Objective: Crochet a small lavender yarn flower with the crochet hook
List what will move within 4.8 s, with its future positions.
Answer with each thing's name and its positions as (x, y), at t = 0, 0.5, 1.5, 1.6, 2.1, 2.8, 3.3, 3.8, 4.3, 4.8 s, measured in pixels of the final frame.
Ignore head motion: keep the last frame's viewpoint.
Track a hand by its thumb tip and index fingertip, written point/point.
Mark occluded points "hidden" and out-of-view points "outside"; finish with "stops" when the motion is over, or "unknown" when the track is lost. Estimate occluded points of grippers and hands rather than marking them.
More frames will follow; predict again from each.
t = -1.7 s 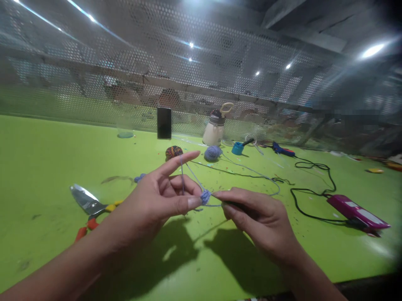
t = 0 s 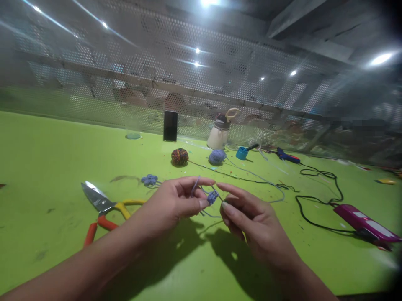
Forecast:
small lavender crochet piece: (212, 197) (213, 198) (210, 203) (210, 205) (216, 194) (213, 193) (212, 196) (212, 198) (208, 199) (207, 199)
left hand: (216, 202)/(217, 183) (213, 201)/(209, 171) (212, 202)/(212, 181) (208, 203)/(214, 183) (207, 199)/(218, 178) (213, 198)/(208, 174) (209, 196)/(209, 176) (208, 194)/(211, 176) (204, 191)/(216, 176) (201, 192)/(212, 178)
right hand: (224, 206)/(215, 186) (221, 206)/(209, 192) (218, 208)/(206, 195) (217, 210)/(205, 198) (217, 200)/(208, 186) (219, 201)/(213, 186) (222, 205)/(215, 192) (225, 210)/(214, 194) (229, 215)/(212, 201) (230, 215)/(209, 199)

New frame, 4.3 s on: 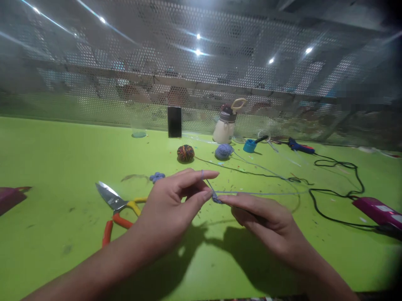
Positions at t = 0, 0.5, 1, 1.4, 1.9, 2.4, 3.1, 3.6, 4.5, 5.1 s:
left hand: (212, 191)/(223, 176) (208, 191)/(219, 177) (206, 191)/(219, 178) (206, 189)/(216, 176) (220, 200)/(220, 177) (224, 203)/(221, 181) (222, 207)/(218, 182) (221, 208)/(217, 172) (219, 204)/(214, 175) (221, 201)/(214, 173)
right hand: (238, 214)/(220, 201) (239, 213)/(217, 198) (240, 215)/(215, 197) (240, 214)/(214, 198) (226, 204)/(214, 190) (226, 207)/(214, 192) (224, 208)/(211, 196) (227, 206)/(213, 194) (224, 205)/(212, 191) (226, 201)/(213, 186)

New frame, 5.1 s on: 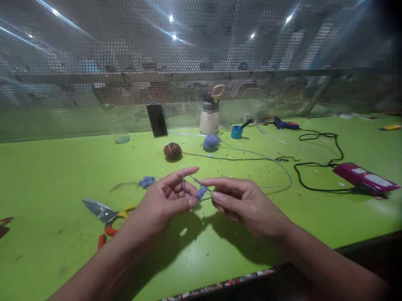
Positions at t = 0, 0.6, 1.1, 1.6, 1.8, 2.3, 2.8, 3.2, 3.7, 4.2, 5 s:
small lavender crochet piece: (201, 193) (197, 188) (193, 188) (197, 197) (197, 198) (198, 202) (199, 203) (202, 199) (201, 195) (200, 199) (197, 198)
thin metal crochet hook: (209, 190) (204, 185) (204, 188) (204, 197) hidden hidden hidden (205, 195) (206, 195) hidden hidden
left hand: (203, 198)/(197, 169) (198, 194)/(196, 167) (191, 189)/(192, 167) (194, 197)/(199, 175) (195, 196)/(201, 179) (198, 195)/(205, 188) (199, 196)/(203, 182) (201, 200)/(202, 179) (198, 195)/(199, 173) (191, 194)/(198, 175) (196, 190)/(195, 168)
right hand: (210, 196)/(197, 183) (207, 192)/(192, 179) (210, 195)/(193, 187) (228, 199)/(200, 196) (227, 199)/(201, 198) (231, 202)/(202, 203) (231, 201)/(202, 200) (230, 200)/(203, 196) (230, 198)/(205, 196) (233, 202)/(203, 198) (231, 203)/(199, 198)

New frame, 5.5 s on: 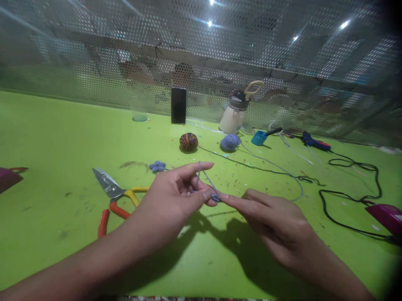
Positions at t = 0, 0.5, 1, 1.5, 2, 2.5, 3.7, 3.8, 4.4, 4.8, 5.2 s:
small lavender crochet piece: (215, 198) (215, 196) (216, 194) (220, 190) (222, 191) (221, 191) (216, 192) (216, 191) (219, 194) stops
left hand: (217, 189)/(212, 164) (216, 189)/(210, 163) (213, 189)/(214, 162) (209, 197)/(225, 166) (219, 189)/(210, 158) (214, 189)/(205, 151) (216, 183)/(205, 148) (215, 183)/(205, 147) (217, 186)/(217, 161) (220, 189)/(223, 177) (219, 196)/(223, 186)
right hand: (250, 213)/(219, 196) (250, 214)/(220, 196) (253, 214)/(221, 196) (241, 211)/(222, 194) (228, 206)/(220, 191) (231, 208)/(224, 193) (242, 215)/(220, 194) (242, 216)/(221, 194) (237, 210)/(228, 191) (233, 206)/(222, 187) (232, 204)/(224, 185)

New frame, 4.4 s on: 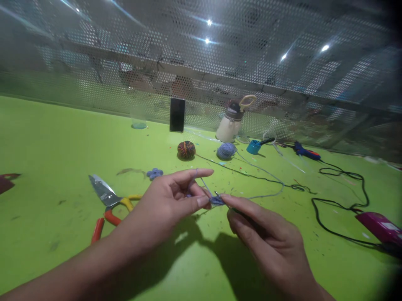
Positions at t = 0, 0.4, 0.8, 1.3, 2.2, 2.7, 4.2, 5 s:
left hand: (214, 194)/(214, 170) (217, 197)/(219, 185) (216, 204)/(220, 194) (214, 196)/(216, 180) (219, 205)/(219, 178) (217, 208)/(218, 172) (219, 204)/(209, 167) (224, 203)/(206, 156)
right hand: (233, 217)/(224, 199) (229, 213)/(219, 195) (229, 212)/(221, 193) (228, 205)/(219, 188) (222, 212)/(211, 197) (222, 213)/(209, 199) (221, 212)/(208, 200) (225, 206)/(218, 195)

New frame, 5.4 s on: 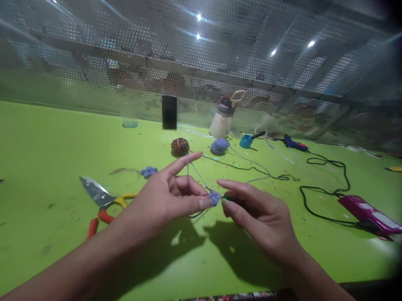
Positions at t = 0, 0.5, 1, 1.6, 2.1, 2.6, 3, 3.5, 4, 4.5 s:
left hand: (218, 200)/(198, 154) (215, 211)/(199, 152) (212, 202)/(202, 155) (215, 198)/(216, 172) (216, 197)/(205, 159) (221, 198)/(198, 150) (217, 200)/(201, 156) (218, 196)/(203, 160) (220, 197)/(202, 159) (218, 196)/(200, 152)
right hand: (223, 204)/(215, 186) (234, 204)/(221, 196) (236, 208)/(223, 202) (226, 209)/(219, 199) (221, 204)/(209, 185) (224, 203)/(213, 187) (222, 203)/(210, 185) (226, 204)/(215, 186) (223, 202)/(213, 185) (228, 206)/(216, 190)

